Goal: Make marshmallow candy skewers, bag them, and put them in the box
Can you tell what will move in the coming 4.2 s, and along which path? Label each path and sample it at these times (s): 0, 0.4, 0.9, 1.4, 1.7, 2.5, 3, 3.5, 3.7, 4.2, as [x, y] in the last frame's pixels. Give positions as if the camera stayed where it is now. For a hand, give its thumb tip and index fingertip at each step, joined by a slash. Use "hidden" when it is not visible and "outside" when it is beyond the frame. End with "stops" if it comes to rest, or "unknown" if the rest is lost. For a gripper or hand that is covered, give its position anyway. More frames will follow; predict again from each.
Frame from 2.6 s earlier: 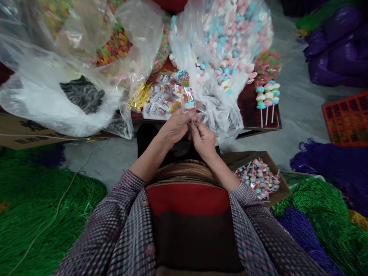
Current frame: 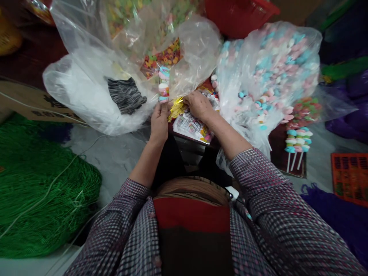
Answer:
marshmallow skewer in clear wrapper: [164, 85] [166, 87] [167, 87] [179, 87] [190, 86] [205, 92] [219, 109] [220, 109] [230, 111] [244, 125]
gold twist tie: hidden hidden [186, 99] [203, 91] [209, 101] [206, 120] [211, 123] [213, 124] [217, 126] [224, 135]
right hand: [185, 101]/[183, 104] [187, 99]/[183, 100] [191, 97]/[190, 102] [209, 83]/[208, 88] [218, 94]/[210, 97] [211, 122]/[207, 123] [212, 124]/[209, 127] [215, 126]/[212, 129] [217, 125]/[215, 131] [223, 134]/[218, 136]

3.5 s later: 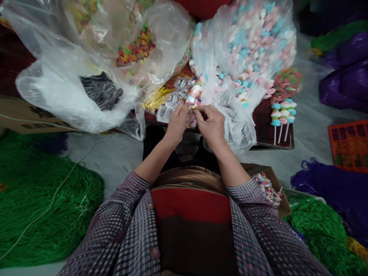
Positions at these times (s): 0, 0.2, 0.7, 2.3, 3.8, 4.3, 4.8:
marshmallow skewer in clear wrapper: [196, 91] [205, 91] [218, 102] [203, 121] [242, 146] hidden hidden
gold twist tie: [192, 108] [195, 109] [202, 116] hidden hidden hidden hidden
left hand: [189, 101]/[190, 110] [193, 102]/[193, 115] [200, 114]/[197, 127] unknown
right hand: [195, 109]/[193, 113] [195, 108]/[195, 114] [199, 115]/[198, 119] [209, 106]/[205, 112] [265, 145]/[257, 148] unknown

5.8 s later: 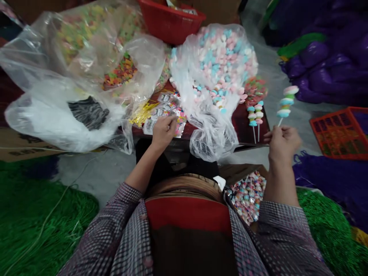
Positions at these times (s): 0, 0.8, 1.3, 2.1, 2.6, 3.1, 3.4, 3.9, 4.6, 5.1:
pastel marshmallow skewer: [287, 102] [225, 103] [197, 99] [203, 104] [203, 104] [212, 116] [211, 127] [203, 115] [218, 107] [206, 115]
clear printed candy wrapper: hidden [169, 100] [186, 122] [185, 129] [186, 126] [179, 121] [181, 122] [193, 133] [191, 133] [194, 138]
left hand: [175, 119]/[178, 119] [170, 102]/[170, 104] [184, 118]/[181, 121] [185, 128]/[178, 133] [181, 123]/[176, 130] [168, 117]/[167, 127] [169, 119]/[170, 128] [183, 128]/[178, 137] [180, 127]/[175, 136] [185, 133]/[181, 139]
right hand: [271, 126]/[272, 127] [204, 124]/[210, 123] [189, 119]/[195, 125] [191, 121]/[198, 131] [191, 120]/[197, 131] [216, 134]/[215, 142] [223, 141]/[223, 149] [201, 133]/[201, 128] [207, 128]/[207, 129] [203, 134]/[208, 138]

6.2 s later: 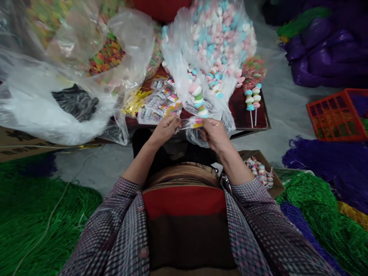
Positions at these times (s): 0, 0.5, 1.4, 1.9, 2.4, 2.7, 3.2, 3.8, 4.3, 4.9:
pastel marshmallow skewer: [199, 100] [212, 114] [209, 125] [212, 123] [211, 124] [210, 125] [207, 128] stops
clear printed candy wrapper: [190, 123] [180, 115] [184, 122] [184, 121] [185, 121] [185, 122] [185, 125] stops
left hand: [180, 117]/[175, 127] [169, 111]/[168, 121] [174, 114]/[171, 125] [174, 115]/[171, 126] [175, 115]/[169, 125] [177, 117]/[168, 126] [177, 120]/[170, 128] [178, 119]/[171, 127] [179, 121]/[173, 128] [178, 122]/[174, 129]
right hand: [201, 116]/[200, 128] [219, 131]/[220, 139] [225, 133]/[226, 134] [228, 131]/[225, 131] [229, 130]/[225, 129] [229, 132]/[224, 133] [222, 133]/[222, 134] [221, 132]/[222, 133] [220, 132]/[218, 133] [221, 131]/[219, 133]

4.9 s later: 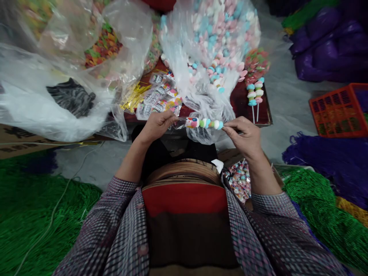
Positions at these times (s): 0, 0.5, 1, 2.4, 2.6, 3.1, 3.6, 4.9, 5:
pastel marshmallow skewer: [205, 123] [203, 125] [198, 125] [219, 108] [201, 91] [203, 90] [209, 91] [204, 120] [203, 120]
clear printed candy wrapper: [185, 122] [184, 121] [179, 119] [181, 104] [191, 114] [183, 112] [184, 116] [176, 112] [175, 112]
left hand: [177, 117]/[173, 125] [180, 118]/[173, 124] [171, 99]/[181, 108] [185, 104]/[187, 111] [195, 112]/[194, 122] [183, 108]/[176, 114] [182, 103]/[178, 116] [165, 99]/[166, 107] [166, 99]/[166, 108]
right hand: [221, 126]/[220, 128] [219, 127]/[217, 130] [214, 128]/[211, 130] [215, 125]/[215, 125] [201, 114]/[201, 115] [200, 109]/[206, 123] [199, 109]/[203, 124] [221, 133]/[217, 131] [221, 132]/[218, 132]

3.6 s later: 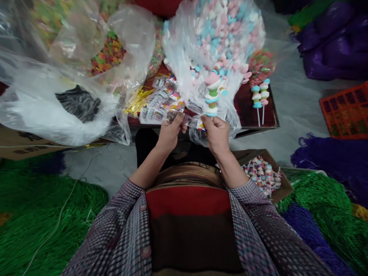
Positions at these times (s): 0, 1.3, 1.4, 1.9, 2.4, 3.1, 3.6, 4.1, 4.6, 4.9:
pastel marshmallow skewer: [212, 95] [208, 124] [207, 124] [203, 125] [202, 128] [192, 123] [188, 121] [187, 122] [188, 123] [184, 119]
clear printed candy wrapper: [187, 120] [179, 115] [178, 116] [176, 116] [178, 117] [174, 107] [168, 92] [171, 109] [169, 105] [170, 105]
left hand: [184, 107]/[181, 120] [168, 103]/[169, 111] [169, 103]/[169, 112] [170, 103]/[168, 113] [174, 104]/[172, 110] [181, 102]/[186, 105] [188, 105]/[191, 111] [171, 93]/[177, 96] [180, 98]/[181, 102] [177, 97]/[180, 107]
right hand: [202, 113]/[206, 128] [224, 137]/[220, 135] [225, 136]/[222, 135] [224, 136]/[221, 135] [220, 137]/[218, 139] [209, 134]/[205, 138] [199, 135]/[197, 140] [202, 135]/[201, 134] [201, 134]/[201, 142] [198, 135]/[199, 137]

